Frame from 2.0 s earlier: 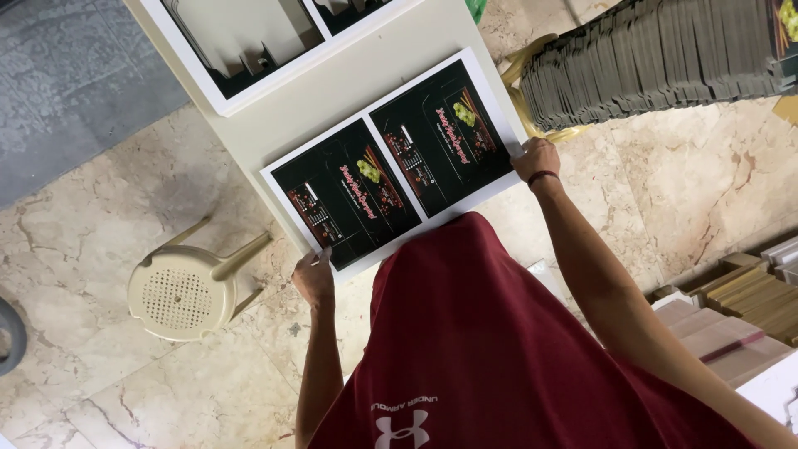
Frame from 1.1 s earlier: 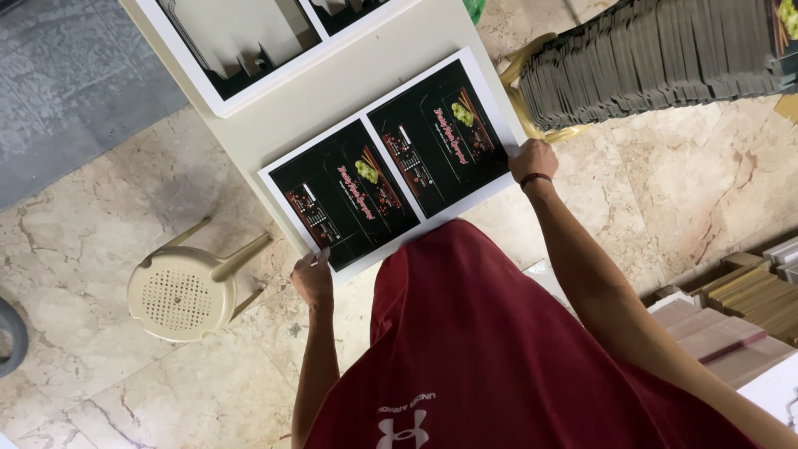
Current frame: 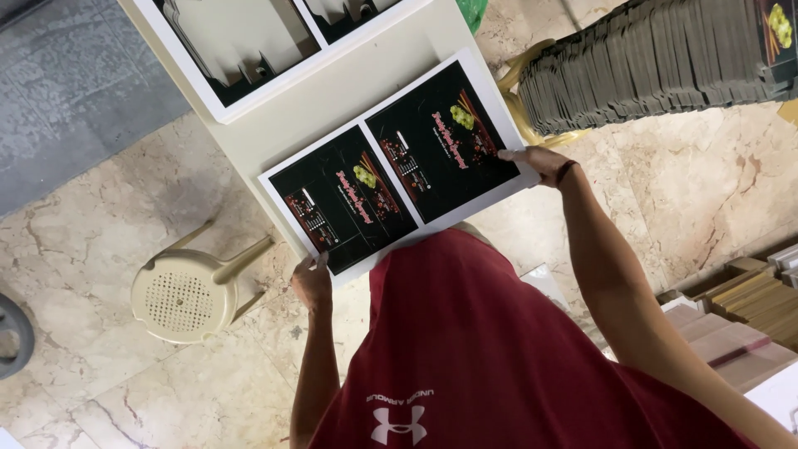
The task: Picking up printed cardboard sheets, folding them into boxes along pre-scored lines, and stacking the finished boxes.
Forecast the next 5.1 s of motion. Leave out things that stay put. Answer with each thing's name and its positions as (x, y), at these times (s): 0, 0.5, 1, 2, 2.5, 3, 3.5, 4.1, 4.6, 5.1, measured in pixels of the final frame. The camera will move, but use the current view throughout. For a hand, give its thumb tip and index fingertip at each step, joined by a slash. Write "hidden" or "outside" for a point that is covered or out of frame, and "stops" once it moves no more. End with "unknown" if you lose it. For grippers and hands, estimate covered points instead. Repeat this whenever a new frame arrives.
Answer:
bunch of black printed cardboard sheets with white borders: (390, 173) (395, 184) (405, 205) (404, 197) (399, 198) (397, 198) (405, 202) (410, 207) (416, 208) (427, 202)
left hand: (325, 255)/(313, 254) (321, 265)/(306, 262) (436, 213)/(398, 198) (477, 195)/(457, 145) (478, 196)/(468, 156) (468, 193)/(476, 157) (438, 225)/(469, 167) (449, 217)/(472, 167) (479, 208)/(490, 157) (462, 211)/(492, 174)
right hand: (500, 155)/(511, 157) (496, 184)/(497, 186) (503, 190)/(505, 195) (486, 182)/(502, 176) (455, 148)/(474, 143) (510, 138)/(518, 127) (437, 246)/(432, 246) (436, 250)/(434, 263) (481, 221)/(486, 248) (492, 212)/(489, 230)

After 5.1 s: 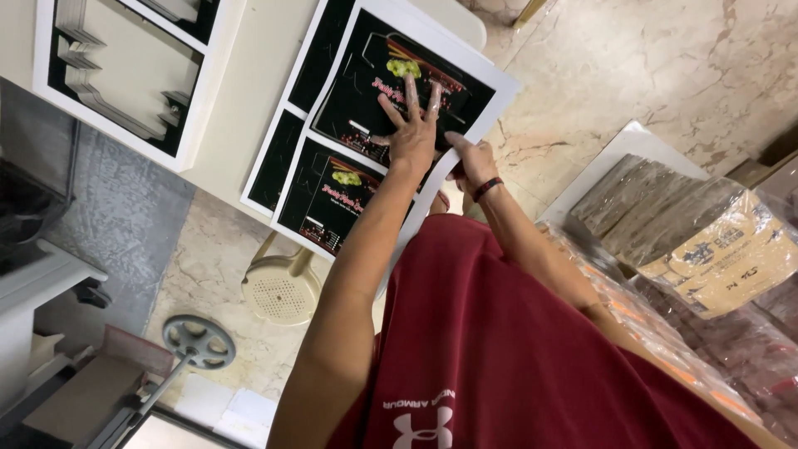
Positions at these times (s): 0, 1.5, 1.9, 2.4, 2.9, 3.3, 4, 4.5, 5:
left hand: (421, 147)/(434, 88) (445, 128)/(434, 70) (396, 121)/(420, 91) (295, 205)/(276, 185) (328, 225)/(291, 188) (374, 251)/(347, 203) (399, 227)/(355, 175) (395, 227)/(361, 177) (366, 233)/(394, 208)
right hand: (446, 138)/(449, 162) (446, 142)/(454, 151) (449, 139)/(453, 142) (392, 249)/(401, 242) (372, 264)/(375, 266) (361, 270)/(369, 261) (388, 240)/(389, 246) (385, 240)/(389, 251) (388, 231)/(397, 229)

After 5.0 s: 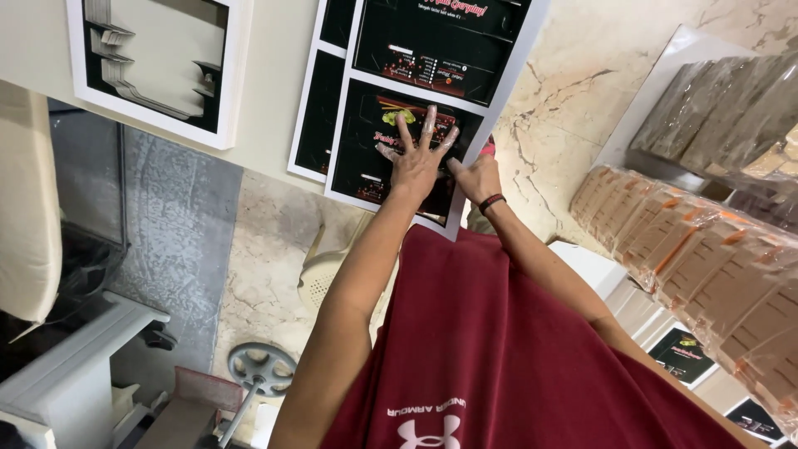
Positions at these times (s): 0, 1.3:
bunch of black printed cardboard sheets with white borders: (418, 92) (438, 113)
left hand: (428, 167)/(456, 128) (402, 72)/(381, 68)
right hand: (451, 165)/(459, 164) (500, 111)/(501, 108)

